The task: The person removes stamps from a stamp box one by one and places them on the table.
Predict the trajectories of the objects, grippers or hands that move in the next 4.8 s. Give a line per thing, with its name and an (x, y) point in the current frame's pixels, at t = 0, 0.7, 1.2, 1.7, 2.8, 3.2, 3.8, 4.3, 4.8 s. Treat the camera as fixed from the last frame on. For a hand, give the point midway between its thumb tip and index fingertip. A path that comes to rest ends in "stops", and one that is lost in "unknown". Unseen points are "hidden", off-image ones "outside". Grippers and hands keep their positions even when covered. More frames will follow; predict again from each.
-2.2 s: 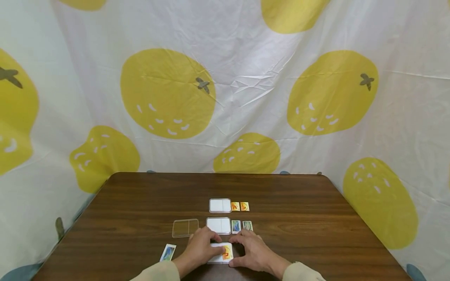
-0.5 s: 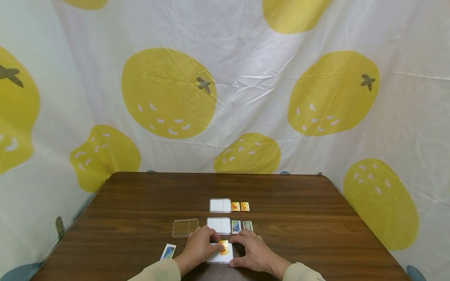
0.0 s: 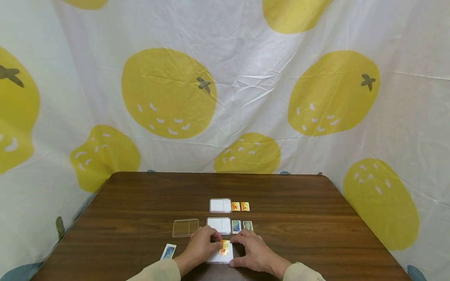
orange and yellow postage stamp: (224, 247) (222, 247) (216, 245) (201, 243) (182, 249) stops
left hand: (225, 238) (223, 238) (217, 236) (203, 234) (185, 241) (186, 243) (186, 241) (185, 240) (186, 228)

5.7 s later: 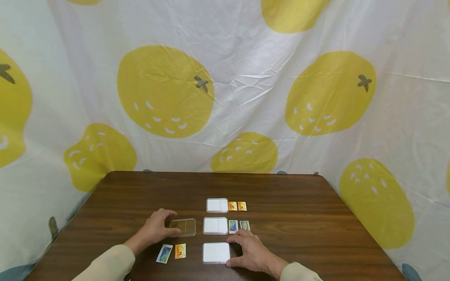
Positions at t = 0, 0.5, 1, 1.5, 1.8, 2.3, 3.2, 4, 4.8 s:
clear plastic stamp box lid: (182, 227) (182, 227) (183, 227) (184, 226) (186, 224) (201, 231) (215, 241) (216, 250) (216, 252)
left hand: (184, 219) (186, 222) (186, 223) (187, 222) (189, 221) (203, 226) (214, 235) (213, 243) (213, 247)
right hand: (228, 246) (228, 246) (228, 246) (228, 246) (228, 245) (226, 230) (226, 234) (229, 244) (228, 248)

